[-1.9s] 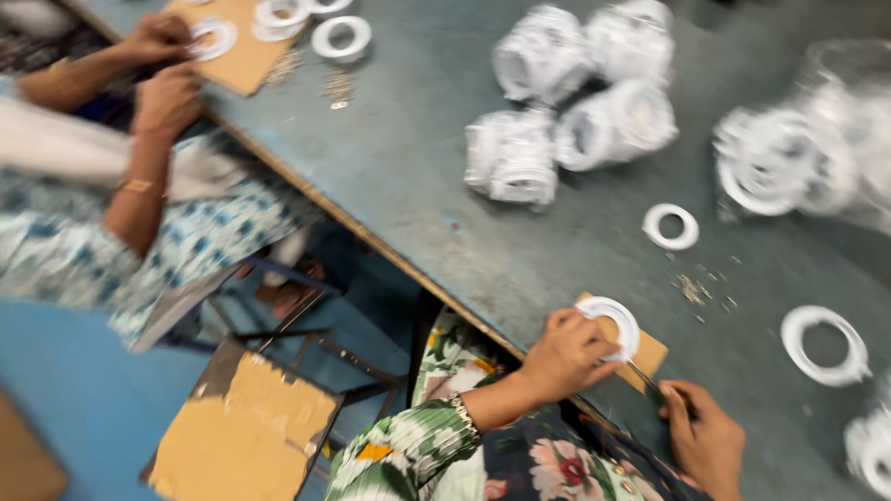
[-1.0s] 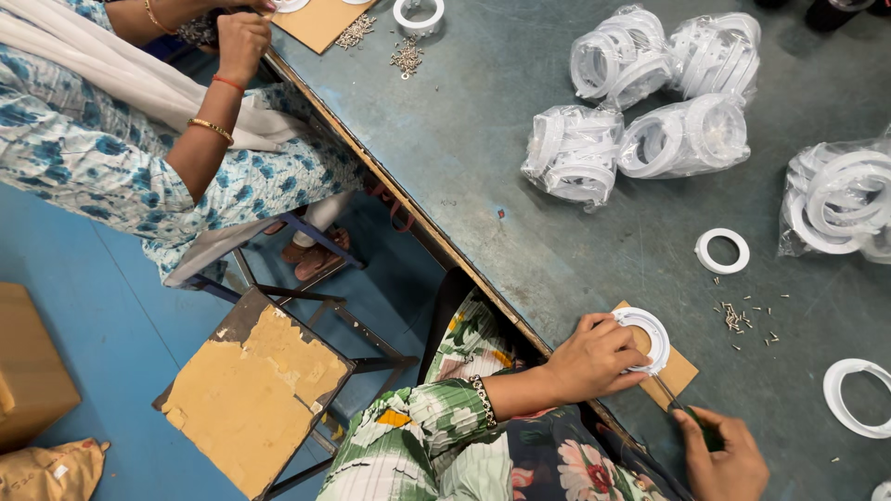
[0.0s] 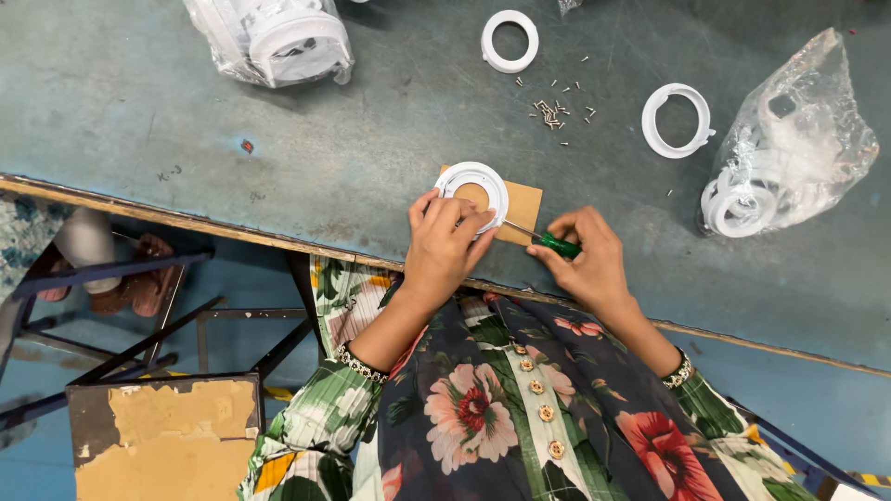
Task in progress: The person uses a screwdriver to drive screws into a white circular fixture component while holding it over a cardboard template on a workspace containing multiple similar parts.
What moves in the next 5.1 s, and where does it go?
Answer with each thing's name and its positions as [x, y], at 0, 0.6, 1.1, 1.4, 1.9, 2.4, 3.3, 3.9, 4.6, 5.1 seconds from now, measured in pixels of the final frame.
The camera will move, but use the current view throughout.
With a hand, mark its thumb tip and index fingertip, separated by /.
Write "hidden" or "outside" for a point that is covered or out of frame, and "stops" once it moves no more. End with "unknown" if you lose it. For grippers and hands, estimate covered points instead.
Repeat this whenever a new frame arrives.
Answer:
assembled white ring fixture: [471, 198] [473, 201] [475, 203] [473, 203] [473, 206] [471, 210] [482, 213] [474, 196] [484, 189] [483, 195]
right hand: [533, 245]/[554, 229] [539, 249]/[551, 236] [541, 247]/[552, 231] [544, 245]/[546, 238] [536, 254]/[545, 238] [537, 247]/[528, 261] [553, 258]/[557, 244] [538, 260]/[542, 236] [541, 262]/[549, 241] [541, 262]/[551, 245]

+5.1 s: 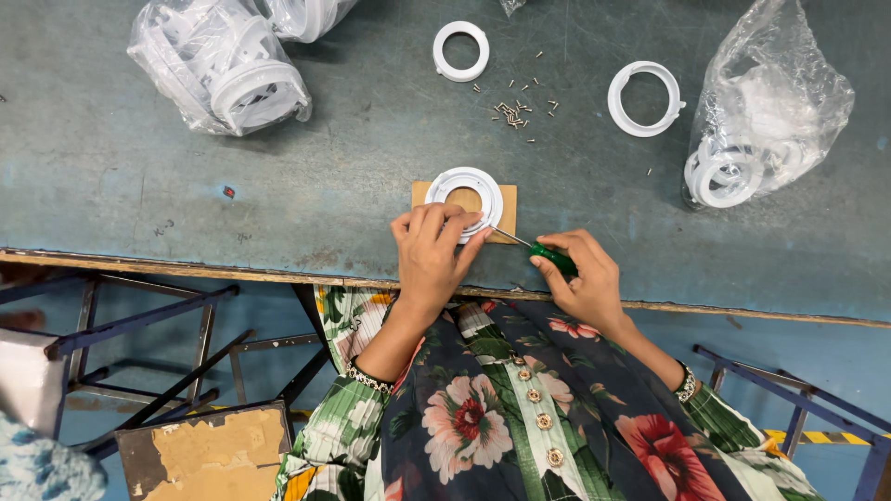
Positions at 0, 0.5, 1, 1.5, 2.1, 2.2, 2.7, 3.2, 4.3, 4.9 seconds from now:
assembled white ring fixture: [464, 203] [462, 206] [463, 204] [461, 204] [459, 209] [459, 209] [458, 211] [458, 212] [459, 221] [457, 220]
right hand: [536, 258]/[543, 239] [537, 259]/[546, 242] [536, 259]/[545, 242] [535, 258]/[543, 243] [530, 251]/[546, 233] [530, 252]/[550, 236] [530, 247]/[548, 234] [527, 253]/[545, 236] [525, 270]/[531, 249] [535, 260]/[524, 257]

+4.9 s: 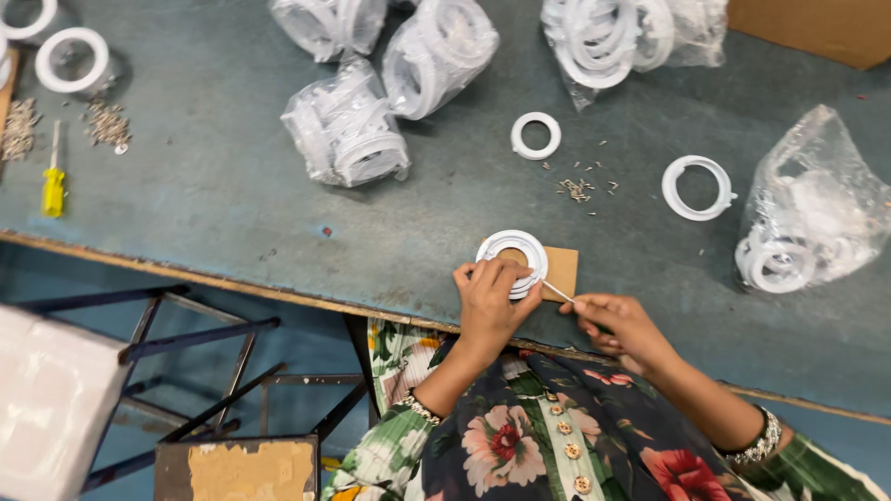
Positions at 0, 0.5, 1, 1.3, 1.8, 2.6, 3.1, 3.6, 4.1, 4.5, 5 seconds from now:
green-handled screwdriver: [576, 305] [576, 305] [574, 301] [596, 294] [589, 294] [574, 292] [570, 297] [569, 299] [570, 299] [579, 296] [585, 292]
assembled white ring fixture: [511, 264] [507, 265] [503, 265] [518, 268] [458, 230] [505, 248] [507, 253] [507, 255] [507, 261] stops
left hand: [538, 284]/[527, 274] [537, 285]/[527, 273] [533, 285]/[523, 273] [512, 300]/[517, 287] [485, 261]/[481, 232] [532, 273]/[528, 255] [529, 278]/[526, 257] [529, 280]/[526, 261] [528, 287]/[525, 270] [531, 301]/[527, 285] [532, 302]/[525, 280]
right hand: [579, 309]/[567, 307] [575, 308]/[575, 304] [574, 299]/[570, 300] [589, 296]/[597, 288] [584, 295]/[591, 288] [571, 298]/[577, 284] [564, 304]/[568, 291] [563, 306]/[569, 292] [568, 304]/[573, 291] [586, 290]/[572, 302] [588, 292]/[588, 287]

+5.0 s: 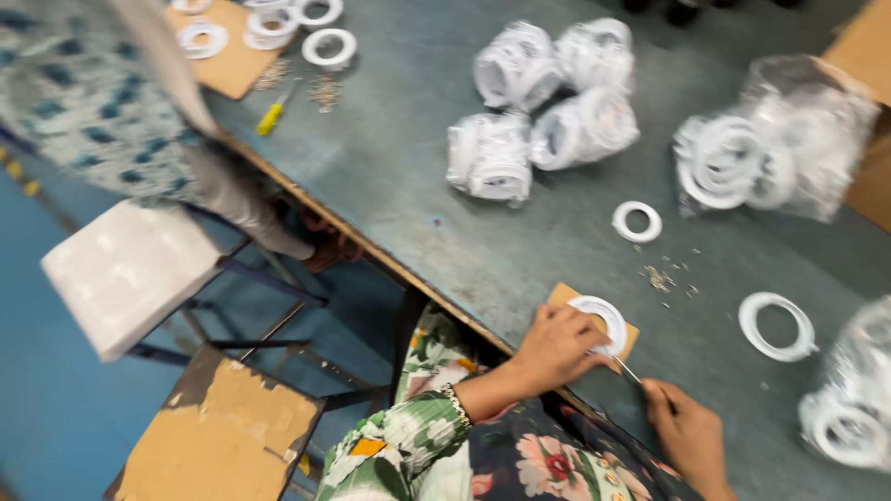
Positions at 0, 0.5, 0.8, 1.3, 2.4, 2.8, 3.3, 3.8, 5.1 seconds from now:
green-handled screwdriver: [646, 388] [656, 398] [658, 397] [659, 395] [705, 379] [741, 393] [719, 321] [698, 338] [713, 394]
assembled white ring fixture: [593, 327] [584, 323] [584, 323] [584, 323] [627, 323] [617, 330] [657, 297] [681, 320] [426, 148]
left hand: [606, 365]/[607, 343] [544, 197]/[539, 135] [545, 96]/[529, 40] [662, 41]/outside [608, 374]/[631, 341] [608, 357]/[620, 345] [593, 276]/[611, 279] [627, 318]/[631, 294] [379, 160]/[387, 152]
right hand: [651, 389]/[649, 387] [657, 398]/[654, 391] [661, 395]/[655, 388] [662, 387]/[660, 387] [712, 380]/[705, 371] [728, 376]/[717, 394] [702, 309]/[667, 285] [674, 327]/[655, 317] [682, 371]/[671, 403]

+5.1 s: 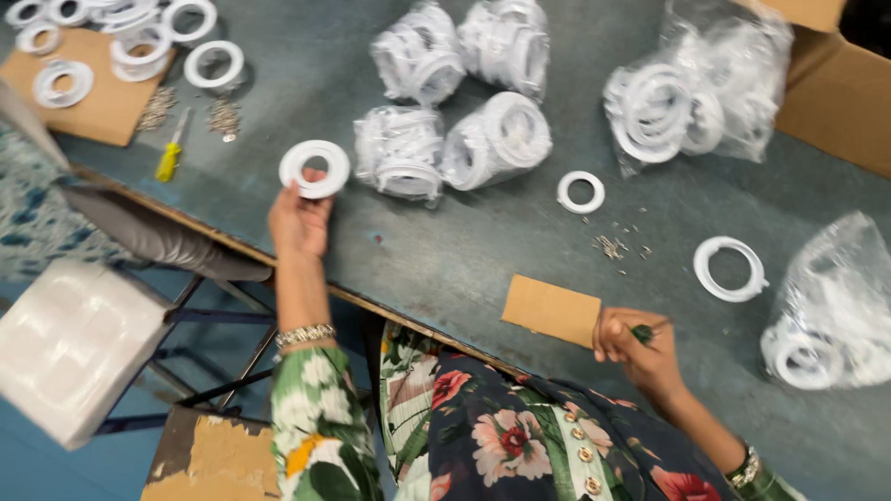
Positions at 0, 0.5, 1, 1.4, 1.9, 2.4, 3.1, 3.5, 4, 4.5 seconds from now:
green-handled screwdriver: [642, 334] hidden hidden hidden [722, 323] [668, 308] [634, 312] [633, 314] [650, 310] [636, 316]
assembled white ring fixture: [315, 168] [320, 141] stops
large white outer ring: [729, 269] [729, 269] [729, 269] [694, 260] [607, 270] [582, 288] [562, 294] [564, 309] [558, 286] [551, 302]
left hand: [293, 183]/[301, 173] [276, 137]/[285, 136] [626, 260]/[637, 231] [668, 288]/[685, 277] [559, 259]/[575, 258] [542, 259]/[562, 269] [600, 300]/[560, 247] [568, 349]/[580, 259] [537, 324]/[548, 303] [546, 340]/[557, 325]
right hand: [610, 321]/[611, 352] outside outside outside [703, 296]/[684, 278] [630, 293]/[618, 281] [606, 302]/[595, 298] [610, 302]/[590, 301] [625, 296]/[608, 292] [607, 303]/[598, 299]

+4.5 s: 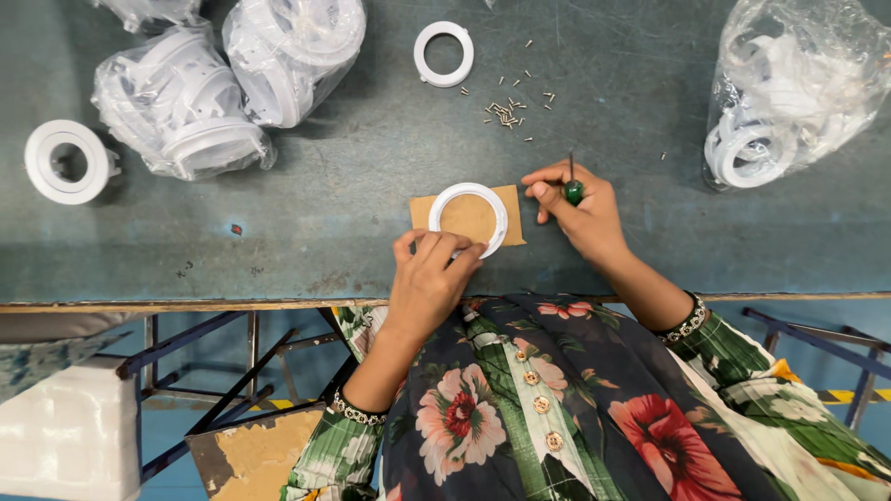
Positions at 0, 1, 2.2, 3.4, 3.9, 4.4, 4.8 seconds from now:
green-handled screwdriver: [574, 188] [537, 205] [547, 202] [518, 243] [515, 242] [520, 236] [522, 231]
small white inner ring: [443, 54] [474, 202] [472, 233] [470, 236] [468, 237] [462, 236] [457, 231]
left hand: [480, 264]/[484, 245] [460, 228]/[471, 210] [470, 274]/[476, 262] [462, 276]/[473, 267] [464, 277]/[478, 265] [478, 275]/[479, 259] [478, 268]/[477, 248]
right hand: [537, 187]/[527, 183] [518, 207]/[501, 169] [518, 231]/[509, 177] [505, 267]/[489, 204] [499, 265]/[486, 204] [499, 258]/[486, 201] [497, 257]/[486, 199]

